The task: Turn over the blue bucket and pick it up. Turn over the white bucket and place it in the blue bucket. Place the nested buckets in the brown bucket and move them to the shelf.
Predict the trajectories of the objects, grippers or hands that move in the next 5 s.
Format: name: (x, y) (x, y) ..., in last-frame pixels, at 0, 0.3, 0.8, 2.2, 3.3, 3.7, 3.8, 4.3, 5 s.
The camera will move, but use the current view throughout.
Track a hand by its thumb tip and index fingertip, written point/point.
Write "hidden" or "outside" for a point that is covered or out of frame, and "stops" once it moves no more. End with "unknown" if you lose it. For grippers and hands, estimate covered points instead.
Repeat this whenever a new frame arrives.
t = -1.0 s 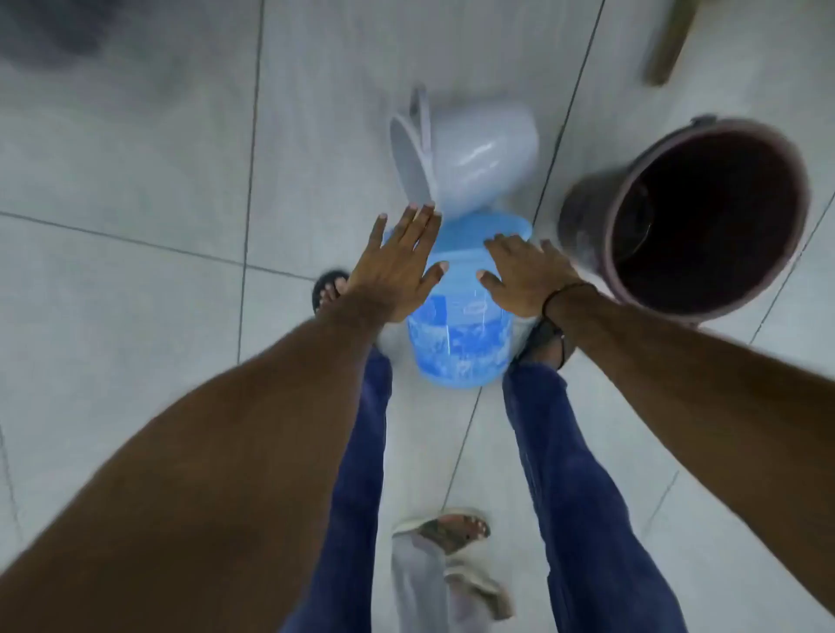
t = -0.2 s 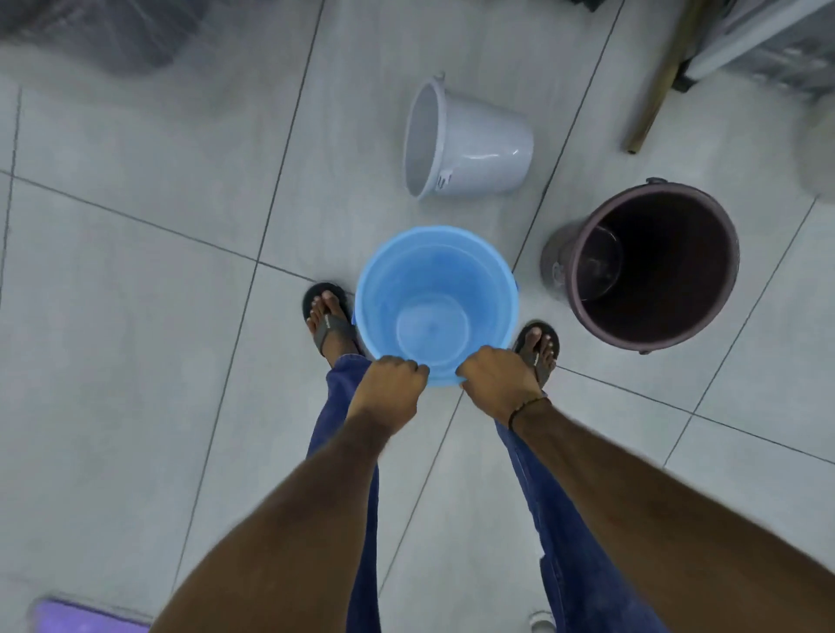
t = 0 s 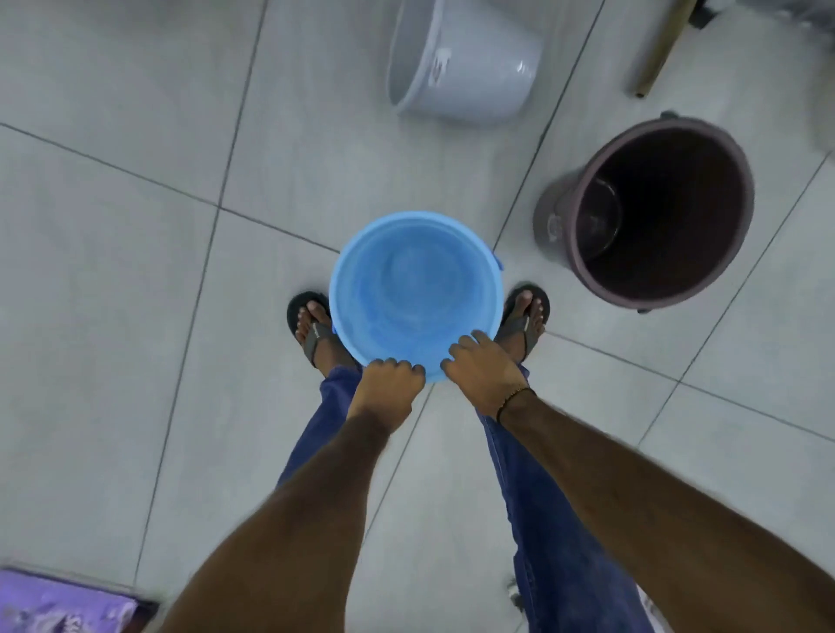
blue bucket: (416, 295) (420, 307) (428, 330) (428, 330) (428, 330) (428, 330) (428, 330) (421, 313) (609, 190)
white bucket: (463, 59) (463, 59) (463, 59) (463, 46) (450, 317) (414, 338) (416, 339) (423, 330) (718, 216)
left hand: (391, 388)/(403, 384) (406, 399)/(407, 382) (432, 272)/(415, 223) (411, 124)/(426, 130) (373, 429)/(387, 404) (396, 397)/(389, 371) (395, 388)/(386, 359) (367, 364)/(356, 353) (518, 280)/(479, 224)
right hand: (469, 366)/(458, 363) (476, 389)/(463, 371) (553, 257)/(516, 211) (496, 131)/(477, 133) (537, 444)/(504, 428) (468, 390)/(451, 379) (459, 386)/(445, 365) (482, 339)/(489, 325) (748, 250)/(764, 204)

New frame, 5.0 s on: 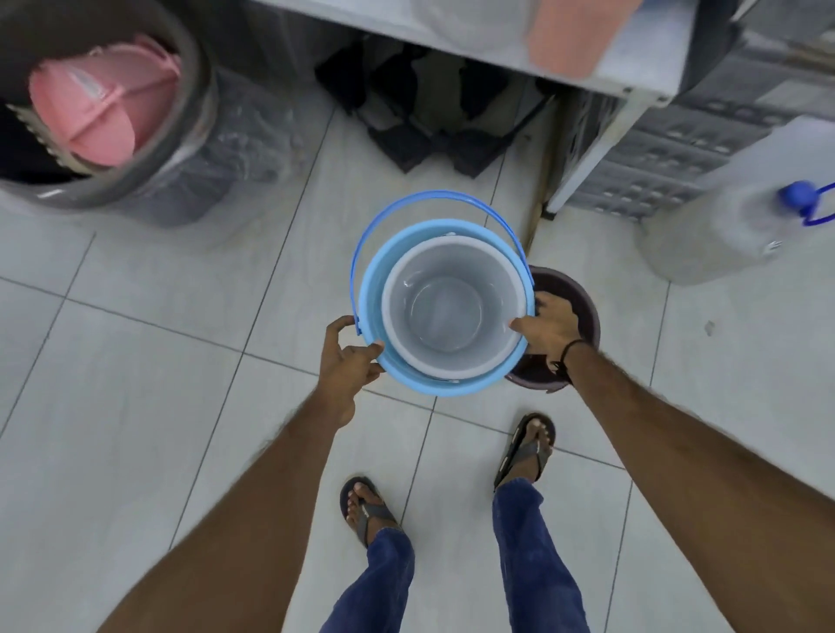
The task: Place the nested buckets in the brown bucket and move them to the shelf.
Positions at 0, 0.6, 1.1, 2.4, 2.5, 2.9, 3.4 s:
blue bucket: (445, 307) (556, 260) (644, 283) (519, 280) (489, 255) outside hidden
white bucket: (453, 307) (581, 253) (676, 274) (539, 267) (509, 238) outside hidden
brown bucket: (571, 307) (571, 307) hidden (517, 310) (486, 292) (222, 78) outside
left hand: (384, 347)/(364, 323) (506, 269)/(489, 241) (619, 288)/(596, 258) (467, 271)/(447, 283) (407, 233)/(389, 260) outside unknown
right hand: (509, 326)/(514, 305) (629, 287)/(631, 274) (727, 310)/(725, 299) (603, 277)/(611, 276) (565, 237)/(575, 241) outside unknown

